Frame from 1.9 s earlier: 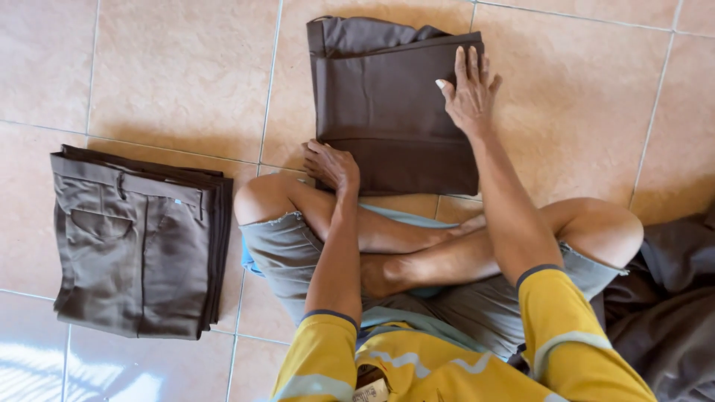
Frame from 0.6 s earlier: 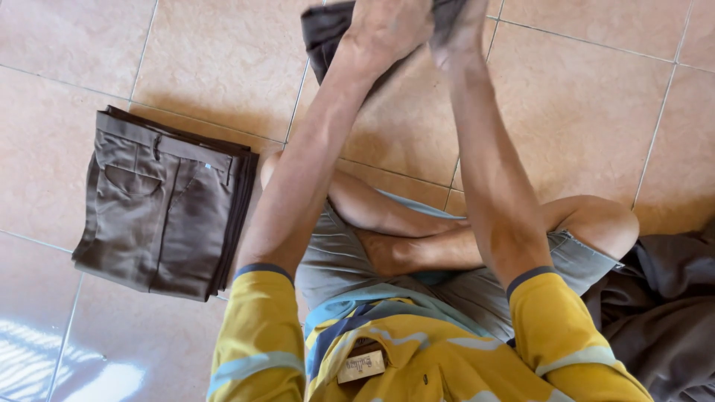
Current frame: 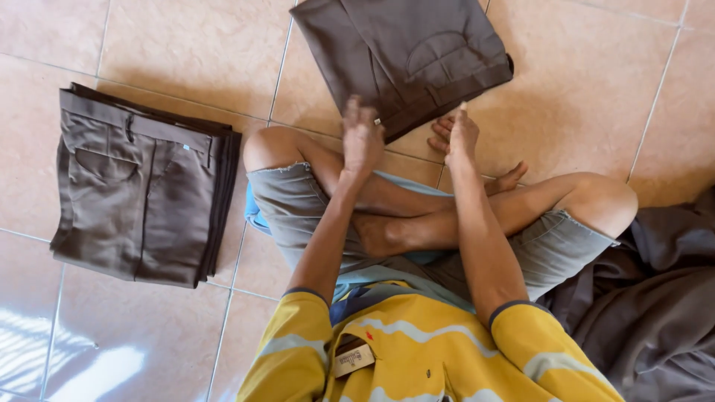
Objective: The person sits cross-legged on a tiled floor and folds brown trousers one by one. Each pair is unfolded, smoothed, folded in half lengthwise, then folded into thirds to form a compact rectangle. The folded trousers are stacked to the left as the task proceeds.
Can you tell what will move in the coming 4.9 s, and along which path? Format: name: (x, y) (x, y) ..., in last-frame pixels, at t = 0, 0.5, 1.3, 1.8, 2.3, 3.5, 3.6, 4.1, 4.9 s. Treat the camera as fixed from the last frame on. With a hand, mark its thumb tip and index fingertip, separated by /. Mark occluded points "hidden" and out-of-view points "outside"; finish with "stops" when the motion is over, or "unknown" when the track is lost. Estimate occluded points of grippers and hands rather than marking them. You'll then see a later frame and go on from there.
brown trousers: (402, 56) (404, 69) (437, 54) (445, 78) (451, 70) (447, 71) stops
left hand: (382, 130)/(370, 117) (386, 133)/(380, 134) (355, 96)/(345, 93) (403, 139)/(405, 139) (355, 86)/(344, 78) (344, 72)/(333, 72) (342, 73)/(333, 71) (338, 71)/(328, 70) (334, 79)/(329, 76)
right hand: (459, 104)/(447, 116) (430, 109)/(442, 123) (445, 110)/(465, 93) (434, 130)/(469, 104) (426, 135)/(466, 105) (426, 137)/(466, 106) (427, 136)/(466, 105) (439, 178)/(437, 177) (444, 188)/(436, 185)

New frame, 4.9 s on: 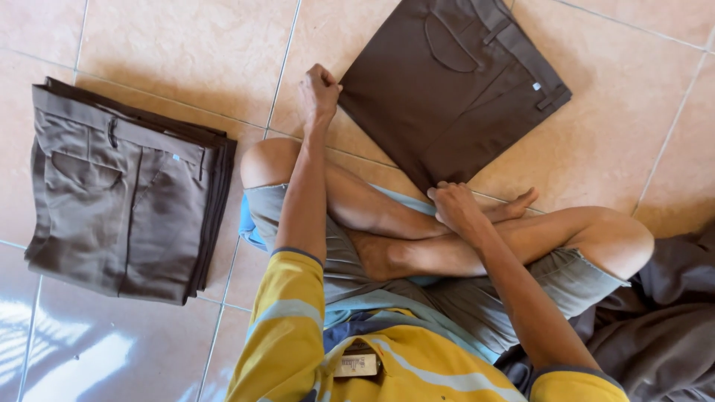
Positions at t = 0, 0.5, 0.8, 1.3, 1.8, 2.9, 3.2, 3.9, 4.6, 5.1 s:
brown trousers: (451, 87) (448, 94) (410, 72) (405, 70) (421, 87) (423, 89) (421, 84) (419, 88) (376, 66) (183, 122)
left hand: (336, 87)/(332, 85) (385, 144)/(358, 128) (325, 91)/(308, 66) (388, 109)/(358, 79) (387, 125)/(365, 88) (382, 97)/(353, 60) (352, 93)/(314, 72) (350, 96)/(315, 80) (292, 75)/(273, 75) (60, 166)/(46, 167)
right hand: (446, 207)/(438, 203) (438, 175)/(439, 172) (436, 186)/(434, 183) (474, 102)/(488, 104) (489, 142)/(505, 130) (442, 118)/(467, 92) (472, 122)/(504, 120) (475, 110)/(500, 116) (459, 43)/(474, 45) outside

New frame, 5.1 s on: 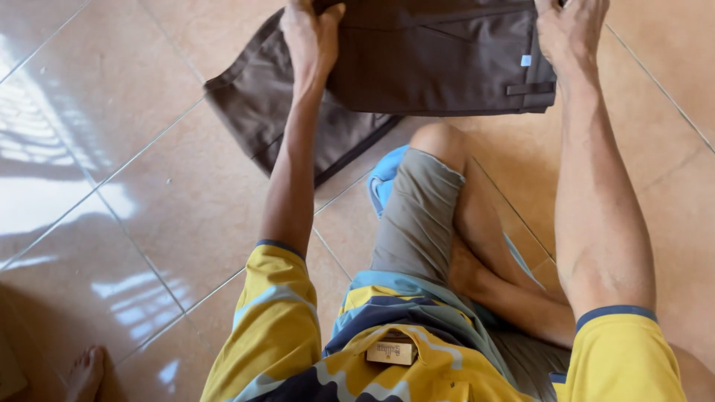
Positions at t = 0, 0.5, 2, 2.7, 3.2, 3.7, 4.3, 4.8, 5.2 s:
brown trousers: (436, 39) (543, 64) (319, 76) stops
left hand: (345, 7)/(332, 2) (432, 40)/(405, 48) (337, 82)/(283, 74) (586, 79)/(551, 16) outside outside outside outside outside

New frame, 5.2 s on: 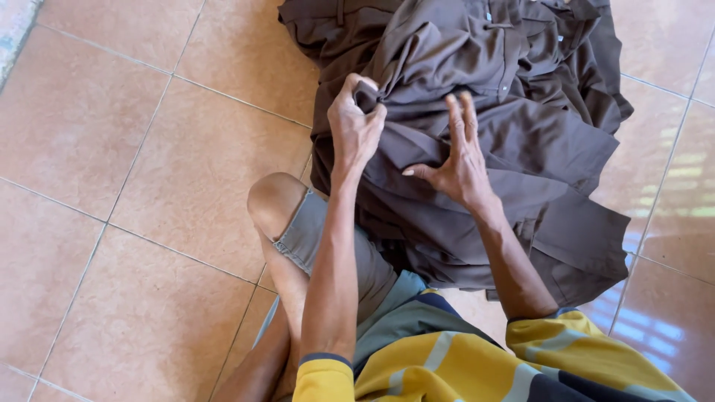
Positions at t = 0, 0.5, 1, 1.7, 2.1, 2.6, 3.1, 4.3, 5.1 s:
brown trousers: (441, 73) (473, 47) (429, 12) (241, 181) (235, 157) (199, 202) (218, 198) (202, 206) (136, 242)
left hand: (381, 109)/(379, 96) (394, 68)/(405, 44) (329, 37)/(316, 31) (244, 214)/(202, 233) (246, 180)/(220, 166) (217, 218)/(187, 204) (302, 231)/(281, 216) (276, 210)/(246, 200) (255, 228)/(240, 209)
right hand: (407, 172)/(450, 101) (435, 80)/(467, 65) (414, 44)/(430, 30) (291, 194)/(277, 130) (285, 168)/(288, 148) (256, 208)/(266, 186) (330, 222)/(327, 204) (263, 177)/(259, 168) (252, 215)/(246, 185)

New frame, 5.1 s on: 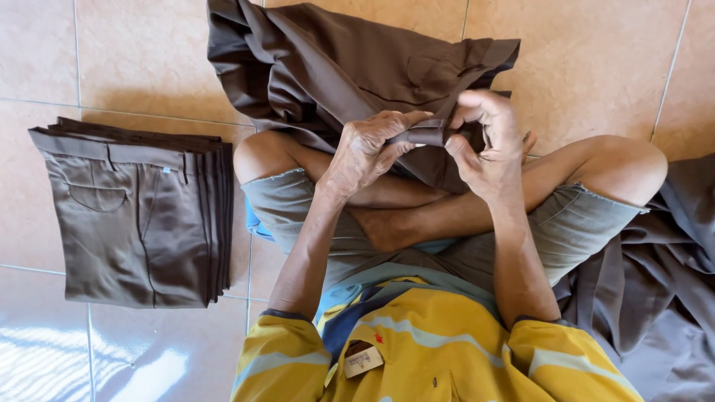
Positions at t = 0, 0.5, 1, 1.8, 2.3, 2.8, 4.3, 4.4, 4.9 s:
brown trousers: (352, 84) (350, 80) (370, 79) (371, 80) (359, 67) (393, 59) (423, 66) (429, 67) (426, 76)
left hand: (425, 146)/(432, 116) (414, 101)/(410, 86) outside/(239, 12) (458, 93)/(472, 86) (449, 14)/outside unknown
right hand: (447, 135)/(466, 97) (447, 105)/(454, 73) (448, 158)/(460, 147) (468, 118)/(471, 102) (361, 153)/(361, 130) (479, 95)/(474, 92) (508, 56)/(506, 40) (536, 41)/(531, 38) (549, 103)/(543, 102)

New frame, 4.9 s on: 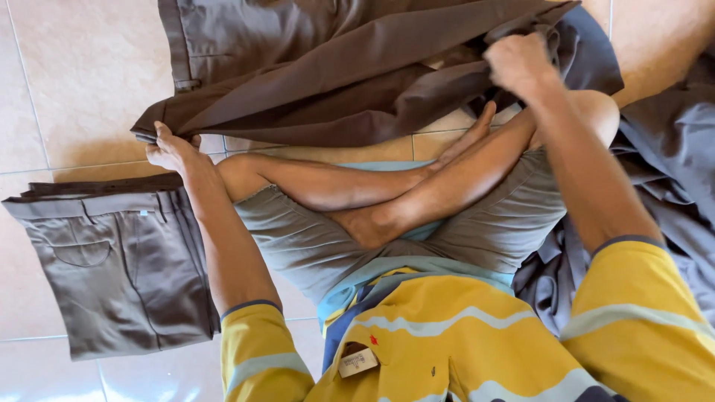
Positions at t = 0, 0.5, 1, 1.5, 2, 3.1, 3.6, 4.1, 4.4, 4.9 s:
brown trousers: (380, 67) (371, 75) (369, 73) (363, 87) (358, 92) (355, 75) (363, 63) (313, 26) (296, 52) (279, 48)
left hand: (155, 122)/(159, 132) (151, 122)/(151, 132) (153, 123)/(153, 136) (151, 125)/(154, 134) (151, 126)/(150, 141) (157, 127)/(157, 143) (380, 79)/(384, 79) (158, 1)/outside (134, 4)/outside (95, 20)/outside
right hand: (506, 70)/(500, 70) (477, 108)/(473, 74) (460, 49)/(455, 47) (476, 113)/(473, 110) (455, 119)/(446, 107) (501, 65)/(480, 60) (493, 38)/(481, 39) (455, 1)/outside (409, 74)/(419, 75) (447, 70)/(448, 67)

